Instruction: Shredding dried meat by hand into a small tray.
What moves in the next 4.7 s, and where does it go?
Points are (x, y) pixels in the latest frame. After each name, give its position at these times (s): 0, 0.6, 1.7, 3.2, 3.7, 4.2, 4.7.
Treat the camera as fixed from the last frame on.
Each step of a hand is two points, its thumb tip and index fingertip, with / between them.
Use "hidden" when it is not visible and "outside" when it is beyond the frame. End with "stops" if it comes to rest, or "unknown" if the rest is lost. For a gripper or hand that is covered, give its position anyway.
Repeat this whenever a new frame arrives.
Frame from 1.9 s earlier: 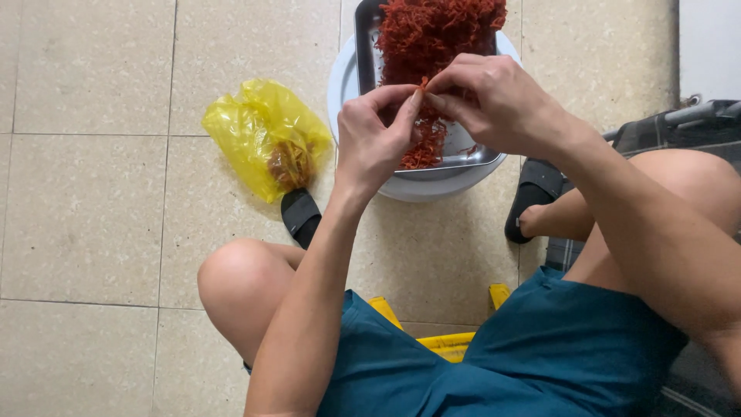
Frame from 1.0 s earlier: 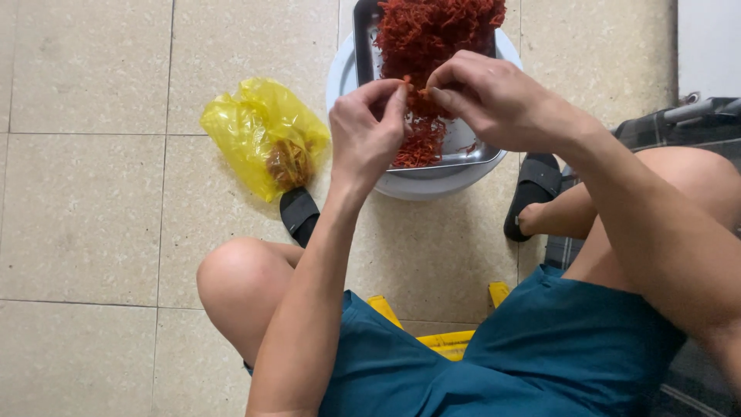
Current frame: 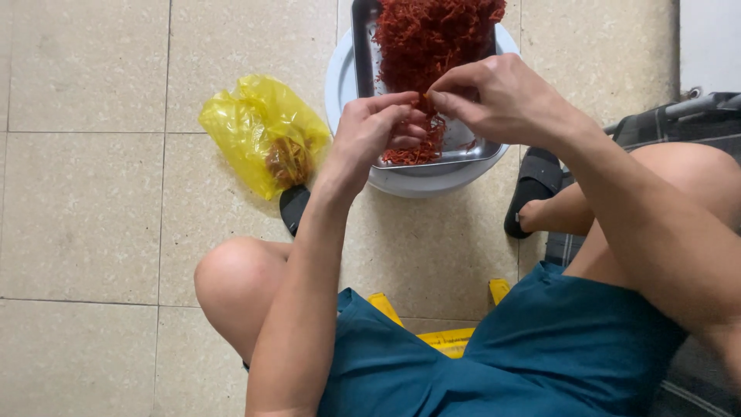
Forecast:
small piece of red dried meat: (426, 101) (422, 89) (418, 89) (420, 80) (416, 92) (425, 107) (418, 115)
left hand: (405, 111)/(416, 95) (415, 104)/(416, 79) (423, 108)/(427, 102) (416, 95)/(419, 84) (405, 96)/(415, 91) (415, 112)/(415, 117) (387, 72)/(416, 88)
right hand: (441, 99)/(435, 91) (430, 92)/(425, 87) (428, 98)/(425, 89) (437, 89)/(433, 82) (434, 101)/(425, 98) (441, 112)/(444, 103) (432, 119)/(426, 103)

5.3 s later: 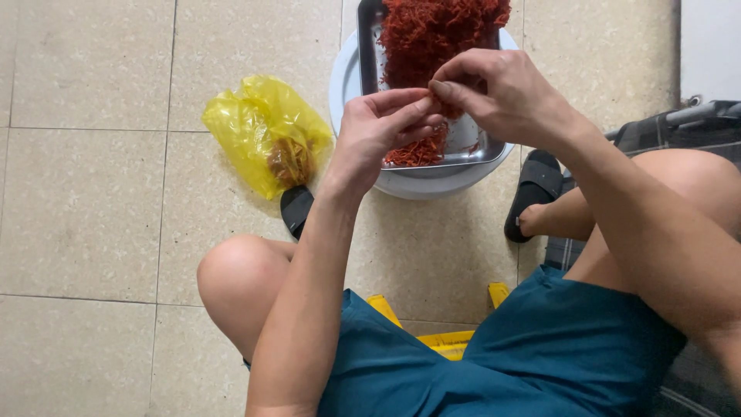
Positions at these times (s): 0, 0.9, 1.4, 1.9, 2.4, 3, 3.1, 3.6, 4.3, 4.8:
small piece of red dried meat: (433, 93) (421, 88) (424, 93) (420, 97) (429, 83) (410, 103) (407, 112) (425, 84) (425, 80) (419, 80)
left hand: (426, 105)/(430, 93) (411, 99)/(419, 82) (410, 102)/(420, 88) (410, 101)/(407, 73) (412, 102)/(415, 74) (384, 73)/(408, 71) (401, 85)/(412, 70) (421, 97)/(422, 85) (414, 93)/(423, 86) (413, 89)/(421, 84)
right hand: (440, 92)/(435, 84) (437, 88)/(443, 78) (443, 87)/(449, 83) (450, 81)/(445, 73) (440, 82)/(438, 77) (427, 108)/(426, 95) (420, 117)/(422, 100) (437, 80)/(442, 76) (435, 87)/(435, 82) (432, 92)/(432, 81)

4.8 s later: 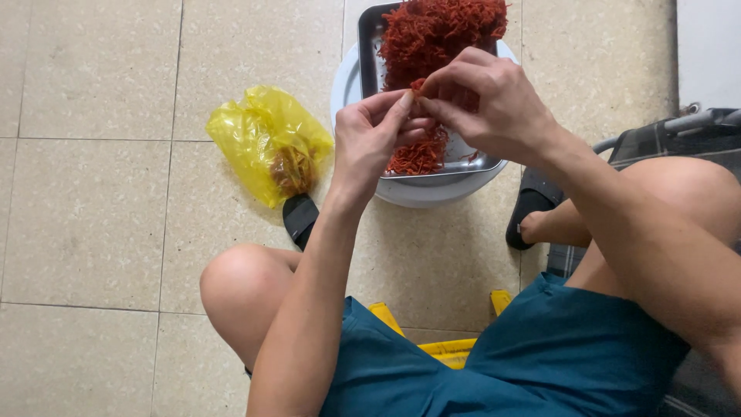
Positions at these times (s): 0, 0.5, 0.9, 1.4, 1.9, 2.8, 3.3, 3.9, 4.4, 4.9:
small piece of red dried meat: (417, 90) (417, 90) (422, 95) (422, 102) (403, 96) (417, 97) (418, 98) (411, 116) (414, 122) (430, 97)
left hand: (411, 99)/(418, 93) (407, 100)/(418, 96) (414, 104)/(425, 99) (419, 112)/(425, 110) (398, 101)/(407, 100) (417, 108)/(423, 107) (416, 111)/(424, 105) (409, 120)/(408, 120) (375, 80)/(412, 93) (420, 109)/(421, 94)
right hand: (429, 102)/(429, 90) (442, 80)/(440, 73) (435, 99)/(426, 89) (436, 108)/(428, 103) (441, 99)/(446, 92) (431, 102)/(423, 96) (431, 101)/(427, 99) (443, 112)/(440, 99) (425, 126)/(420, 111) (440, 96)/(436, 91)

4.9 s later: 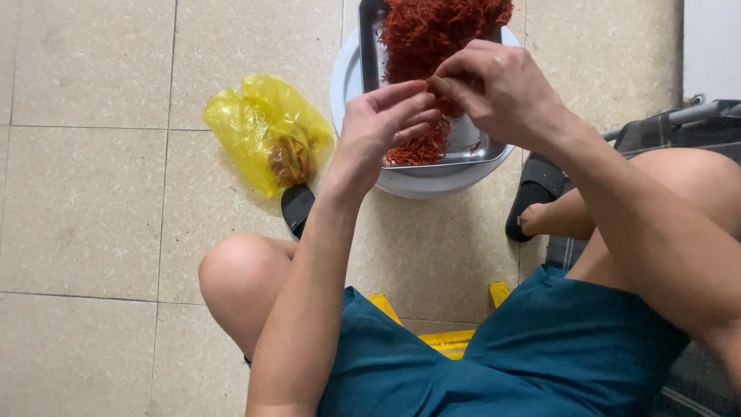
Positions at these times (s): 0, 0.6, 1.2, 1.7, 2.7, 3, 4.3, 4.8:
left hand: (421, 98)/(422, 83) (350, 61)/(402, 53) (423, 89)/(426, 75) (410, 89)/(416, 87) (393, 98)/(416, 84) (380, 61)/(416, 54) (344, 72)/(347, 67) (341, 113)/(344, 110)
right hand: (442, 85)/(438, 80) (438, 81)/(412, 91) (433, 78)/(435, 81) (430, 82)/(428, 79) (445, 84)/(433, 73) (408, 110)/(393, 71) (398, 111)/(400, 110) (399, 111)/(396, 102)

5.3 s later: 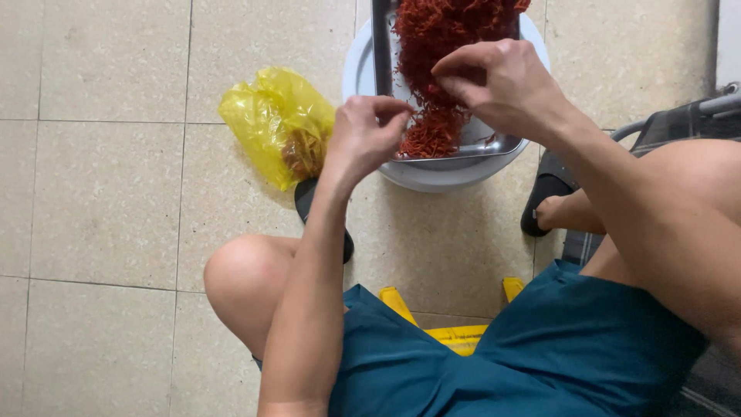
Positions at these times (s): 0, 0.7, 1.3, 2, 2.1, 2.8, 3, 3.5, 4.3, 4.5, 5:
small piece of red dried meat: (435, 83) (426, 66) (422, 70) (425, 74) (427, 76) (426, 72) (409, 71) (402, 61) (431, 80) (435, 76) (437, 75)
left hand: (403, 117)/(407, 112) (424, 82)/(425, 73) (415, 79)/(419, 70) (417, 82)/(419, 69) (420, 84)/(423, 72) (418, 81)/(422, 72) (408, 75)/(407, 68) (404, 68)/(408, 61) (414, 97)/(423, 77) (421, 90)/(417, 68) (426, 90)/(428, 80)
right hand: (448, 82)/(435, 68) (437, 67)/(427, 49) (442, 68)/(437, 59) (449, 78)/(445, 69) (447, 78)/(446, 68) (447, 71)/(442, 64) (454, 62)/(450, 51) (452, 60)/(448, 57) (450, 65)/(436, 47) (449, 62)/(436, 44) (446, 65)/(436, 51)

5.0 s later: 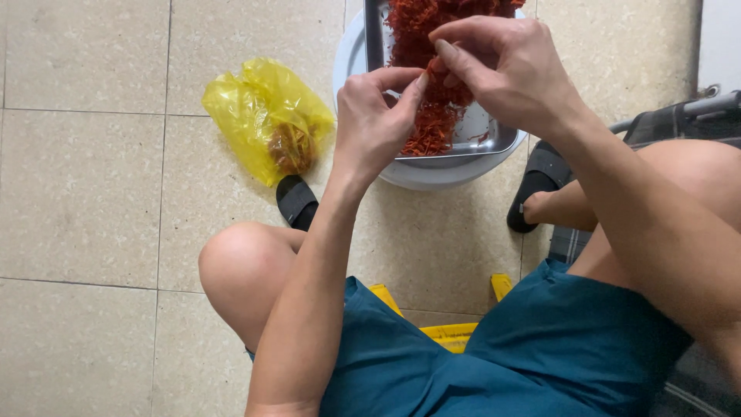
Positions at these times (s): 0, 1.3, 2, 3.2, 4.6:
small piece of red dried meat: (433, 66) (426, 68) (455, 54) hidden hidden
left hand: (422, 82)/(424, 71) (419, 85)/(423, 80) (392, 94)/(401, 100) (414, 95)/(414, 89) (415, 71)/(410, 69)
right hand: (442, 56)/(433, 41) (441, 81)/(430, 68) (469, 63)/(460, 55) (460, 27)/(464, 8) (411, 11)/outside

